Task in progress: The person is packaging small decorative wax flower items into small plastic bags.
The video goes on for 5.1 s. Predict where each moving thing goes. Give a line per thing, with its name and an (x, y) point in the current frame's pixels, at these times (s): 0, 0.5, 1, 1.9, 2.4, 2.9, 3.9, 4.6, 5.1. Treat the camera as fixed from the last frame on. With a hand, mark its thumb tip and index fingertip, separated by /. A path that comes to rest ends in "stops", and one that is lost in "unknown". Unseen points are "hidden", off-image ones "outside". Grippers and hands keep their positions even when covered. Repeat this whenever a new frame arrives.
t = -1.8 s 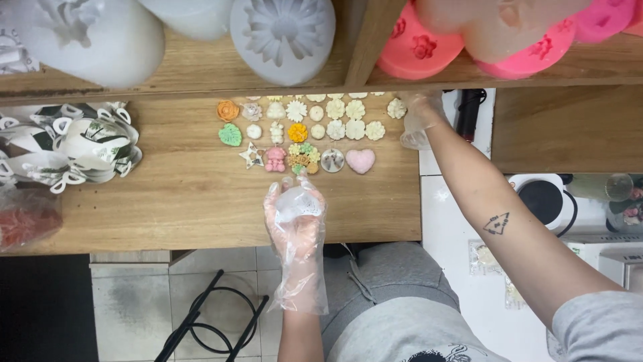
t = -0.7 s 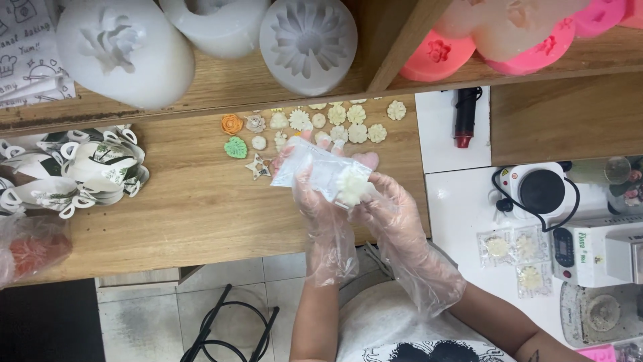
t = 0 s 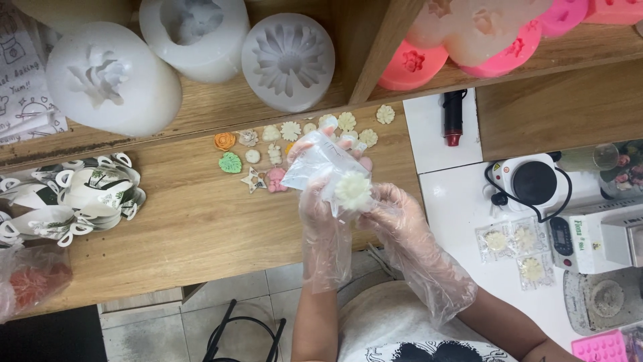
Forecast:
cream wax flower: (353, 190) (341, 173) (345, 177) hidden hidden hidden hidden (488, 284) (468, 270)
small printed plastic bag: (323, 169) (336, 167) (346, 177) (372, 211) (365, 220) (392, 245) (461, 338) (485, 285) (467, 269)
left hand: (322, 178)/(325, 132) (315, 161)/(321, 125) (329, 165)/(327, 124) (368, 222)/(362, 184) (347, 204)/(352, 200) (362, 216)/(377, 211) (467, 321)/(466, 309) (477, 283)/(461, 284) (442, 272)/(467, 257)
right hand: (369, 202)/(365, 194) (373, 192)/(365, 183) (400, 216)/(405, 206) (382, 218)/(373, 202) (388, 187)/(381, 170) (431, 234)/(425, 230) outside/(512, 357) (483, 298)/(473, 288) (481, 281)/(471, 282)

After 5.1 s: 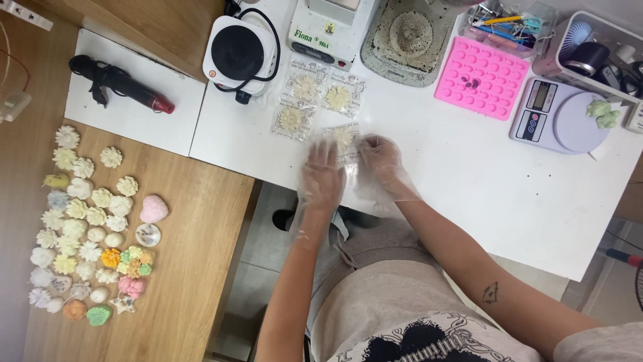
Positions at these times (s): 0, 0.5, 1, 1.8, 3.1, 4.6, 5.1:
left hand: (337, 168)/(329, 137) (356, 171)/(335, 131) (356, 171)/(339, 133) (357, 179)/(328, 145) (241, 286)/(231, 271) outside outside
right hand: (357, 139)/(358, 145) (360, 144)/(359, 144) (357, 139)/(358, 139) (361, 141)/(360, 141) (369, 137)/(375, 128) outside outside

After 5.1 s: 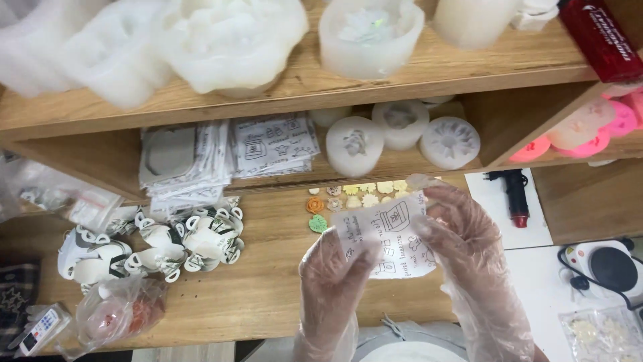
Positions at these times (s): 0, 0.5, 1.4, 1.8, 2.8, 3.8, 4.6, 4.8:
small printed plastic bag: (388, 238) (396, 250) (426, 224) (416, 207) (357, 252) (332, 284) (410, 275) (428, 281)
left hand: (370, 253)/(364, 228) (379, 251)/(374, 236) (409, 236)/(406, 229) (407, 224)/(402, 208) (345, 228)/(343, 227) (325, 247)/(326, 246) (411, 252)/(411, 247) (421, 253)/(421, 248)
right hand: (419, 227)/(425, 193) (436, 232)/(426, 198) (454, 213)/(454, 201) (409, 231)/(428, 201) (360, 229)/(374, 203) (361, 267)/(355, 251) (436, 268)/(430, 251) (454, 270)/(445, 253)

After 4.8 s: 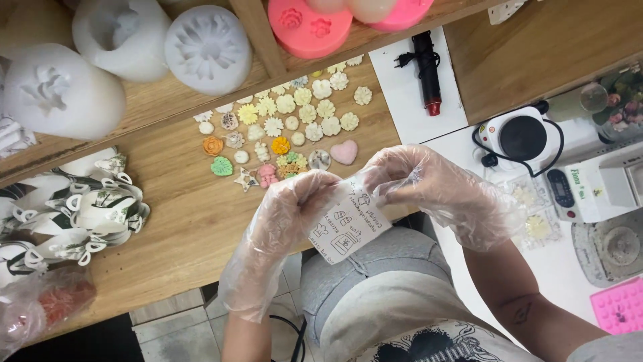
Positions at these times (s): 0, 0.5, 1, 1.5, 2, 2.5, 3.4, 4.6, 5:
small printed plastic bag: (348, 221) (356, 196) (331, 174) (332, 171) (340, 164) (350, 184) (312, 202) (326, 198) (319, 211)
left hand: (336, 193)/(337, 186) (342, 182)/(320, 155) (354, 176)/(298, 161) (336, 187)/(292, 158) (356, 179)/(309, 158) (304, 177)/(321, 145) (275, 198)/(294, 176) (289, 200)/(311, 176) (280, 207)/(298, 177)
right hand: (377, 202)/(368, 184) (364, 184)/(364, 174) (347, 175)/(350, 170) (357, 165)/(358, 164) (362, 172)/(362, 156) (377, 189)/(377, 185) (372, 47)/(373, 29) (358, 223)/(344, 217) (356, 229)/(338, 225)

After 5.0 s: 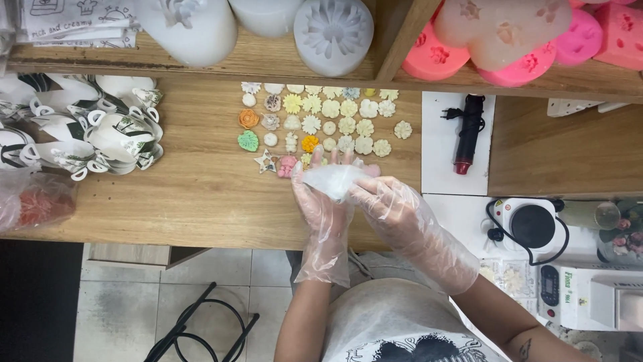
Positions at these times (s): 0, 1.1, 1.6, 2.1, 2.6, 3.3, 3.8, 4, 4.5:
white wax flower: (342, 183) (357, 179) (376, 185) hidden hidden hidden hidden hidden hidden
small printed plastic bag: (332, 181) (357, 191) (373, 194) (384, 187) (380, 224) (386, 237) (384, 234) (403, 240) (444, 280)
left hand: (294, 169)/(318, 149) (314, 158)/(358, 127) (338, 152)/(377, 125) (379, 201)/(378, 166) (358, 201)/(362, 186) (371, 237)/(374, 227) (374, 213)/(375, 204) (399, 209)/(401, 204) (433, 266)/(443, 247)
right hand: (364, 203)/(353, 191) (400, 219)/(394, 188) (404, 215)/(391, 191) (398, 196)/(388, 182) (399, 191)/(390, 166) (396, 221)/(394, 203) (404, 221)/(398, 215) (423, 233)/(413, 227) (444, 287)/(443, 277)

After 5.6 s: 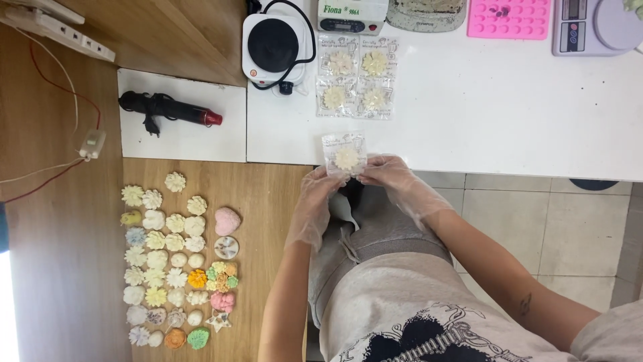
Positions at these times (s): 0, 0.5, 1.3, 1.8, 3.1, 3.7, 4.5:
white wax flower: (346, 158) (339, 145) (321, 166) (321, 166) (321, 166) (321, 166) hidden
small printed plastic bag: (345, 156) (339, 146) (325, 172) stops
left hand: (345, 176)/(345, 169) (334, 160)/(331, 156) (279, 211)/(278, 213) outside outside outside outside
right hand: (362, 168)/(359, 164) (359, 153)/(361, 158) (348, 152)/(348, 148) outside outside outside outside

